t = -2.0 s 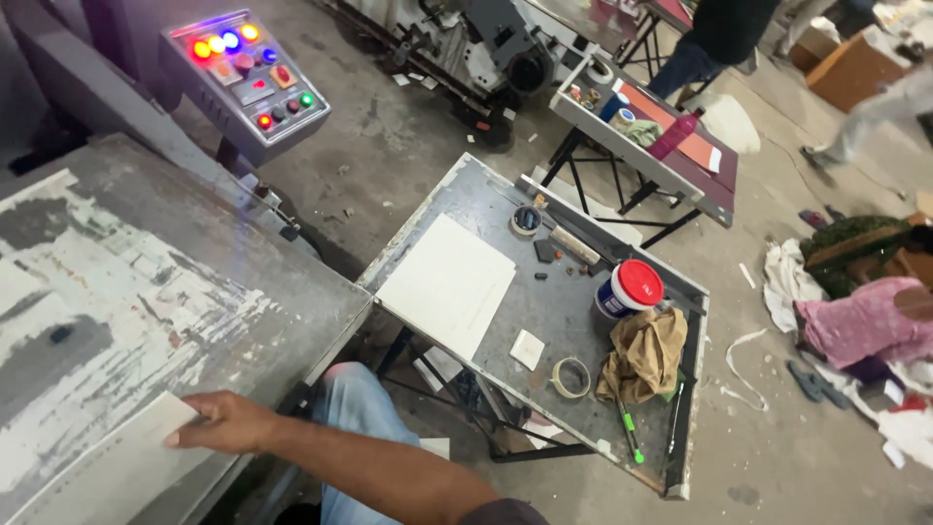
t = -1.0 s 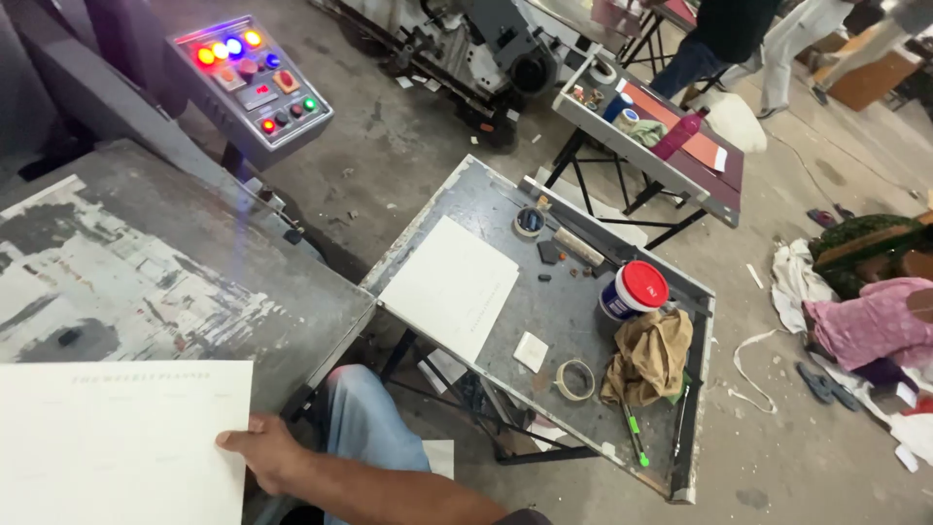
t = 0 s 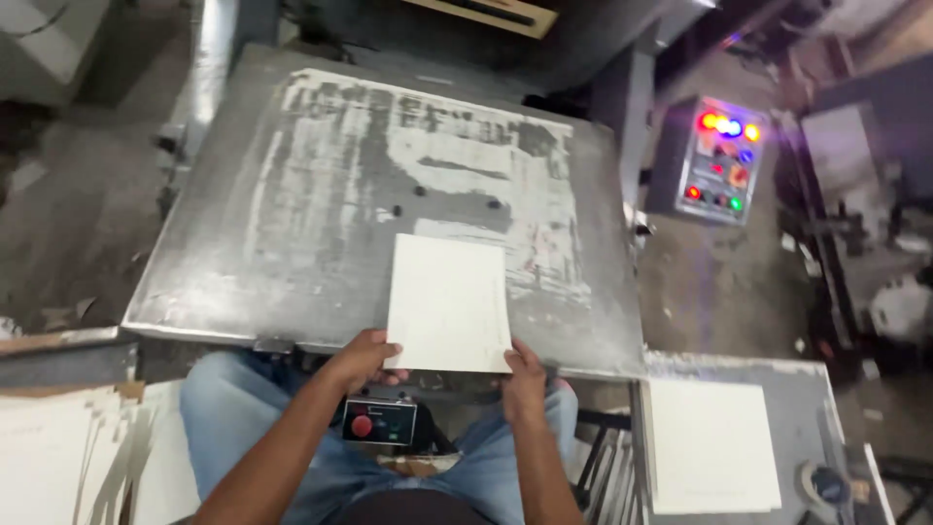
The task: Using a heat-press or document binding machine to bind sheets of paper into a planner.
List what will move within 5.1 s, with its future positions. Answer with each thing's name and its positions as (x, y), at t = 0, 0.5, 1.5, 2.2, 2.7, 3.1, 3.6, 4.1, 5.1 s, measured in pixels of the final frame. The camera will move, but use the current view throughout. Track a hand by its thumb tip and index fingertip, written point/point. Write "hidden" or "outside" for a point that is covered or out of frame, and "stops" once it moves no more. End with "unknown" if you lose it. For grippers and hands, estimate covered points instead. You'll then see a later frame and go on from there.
white weekly planner sheets: (449, 303) (451, 276) (441, 294) (444, 298) (447, 297) (452, 297) (454, 289) (453, 274) (460, 280)
left hand: (399, 344)/(408, 342) (403, 310)/(400, 300) (394, 351)/(378, 307) (394, 356)/(383, 311) (398, 351)/(389, 310) (403, 352)/(394, 309) (407, 350)/(397, 304) (392, 448)/(391, 444) (410, 467)/(410, 454)
right hand: (508, 353)/(508, 338) (504, 326)/(510, 312) (492, 299)/(505, 294) (496, 291)/(508, 286) (499, 292)/(511, 281) (500, 290)/(514, 283) (491, 292)/(515, 279) (488, 284)/(500, 261) (487, 274)/(514, 250)

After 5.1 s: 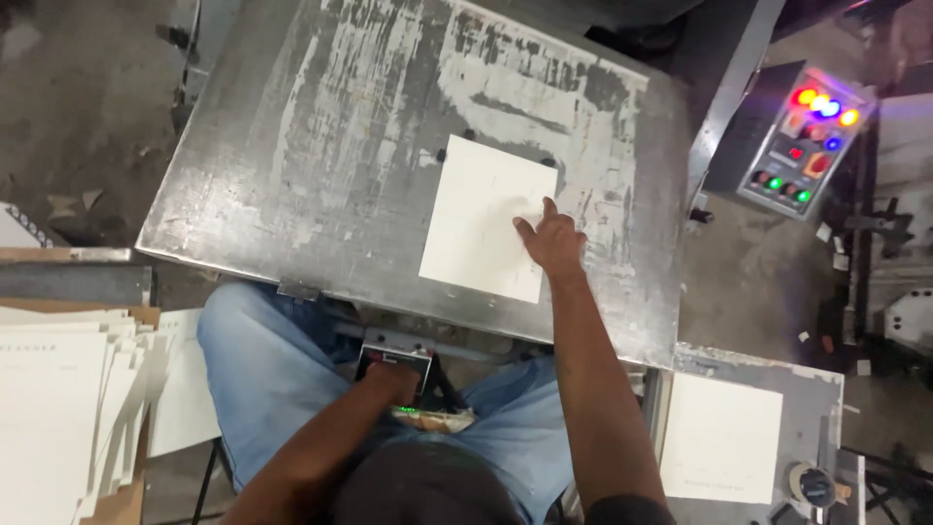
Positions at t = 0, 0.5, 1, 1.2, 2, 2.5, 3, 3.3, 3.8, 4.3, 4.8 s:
white weekly planner sheets: (488, 219) hidden hidden hidden hidden (482, 214) (482, 214) (478, 224) (491, 233) (465, 288) (364, 280)
left hand: (410, 398)/(411, 385) (425, 422)/(423, 392) (405, 398)/(409, 382) (405, 397)/(410, 379) (409, 399)/(415, 381) (411, 392)/(417, 381) (424, 378)/(429, 365) (437, 377)/(440, 370) (423, 361)/(430, 357) (403, 321)/(417, 327) (296, 331)/(306, 326)
right hand: (519, 217)/(553, 196) (593, 261)/(555, 239) (447, 364)/(449, 350) (450, 368)/(451, 355) (458, 368)/(460, 356) (460, 374)/(462, 362) (485, 306)/(486, 299) (495, 195)/(499, 185) (499, 168)/(505, 155) (478, 224)/(482, 208) (519, 278)/(528, 264)

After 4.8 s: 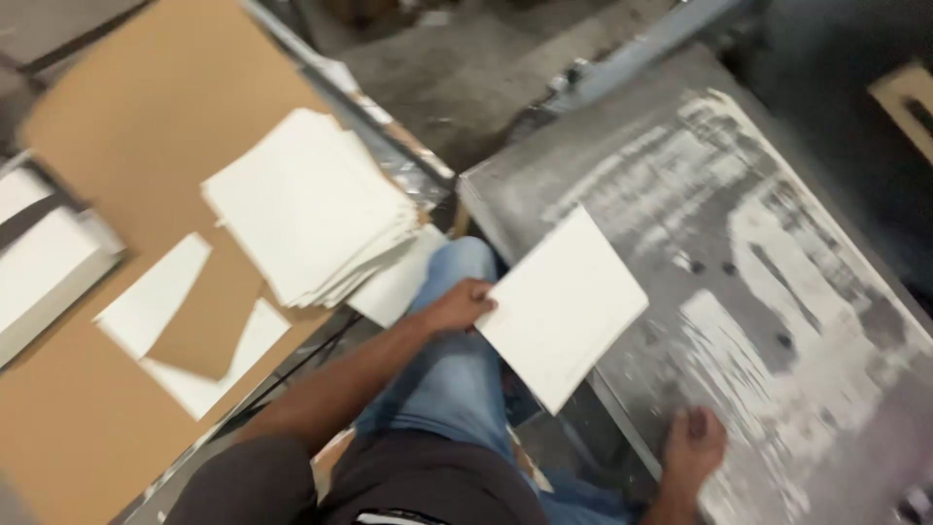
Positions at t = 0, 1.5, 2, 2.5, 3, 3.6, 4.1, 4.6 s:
white weekly planner sheets: (561, 308) hidden hidden hidden hidden (358, 237) stops
white weekly planner sheets: hidden outside outside outside outside (615, 382) (636, 389) (678, 372)
right hand: (678, 408)/(696, 403) outside outside outside outside (628, 473)/(648, 473) (677, 464)/(699, 454) (737, 452)/(757, 441)

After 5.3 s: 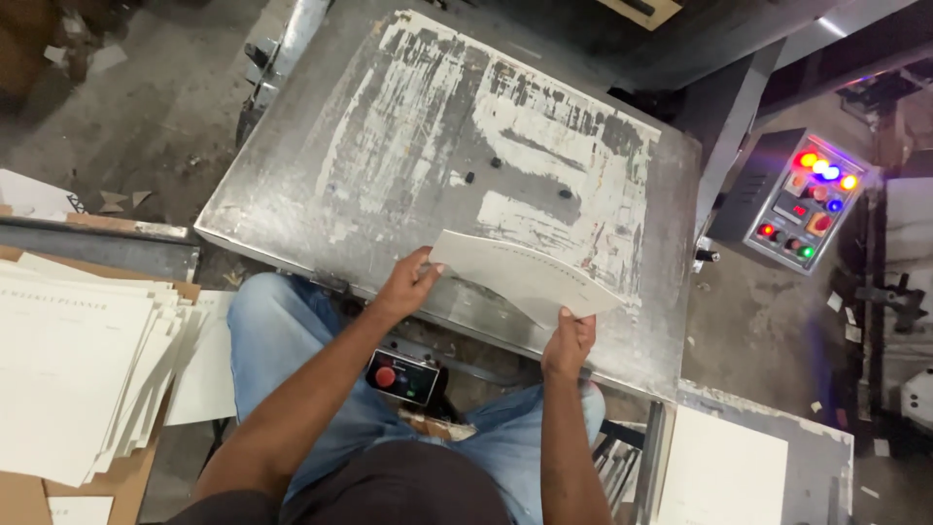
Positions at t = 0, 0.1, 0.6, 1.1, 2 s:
white weekly planner sheets: (522, 277) (523, 276) (517, 279) (539, 268) (510, 239)
left hand: (442, 265)/(447, 255) (439, 267)/(445, 257) (436, 272)/(439, 265) (461, 222)/(468, 212) (452, 274)/(457, 275)
right hand: (564, 308)/(578, 292) (564, 310)/(576, 297) (602, 304)/(607, 281) (601, 324)/(597, 315) (546, 299)/(540, 296)

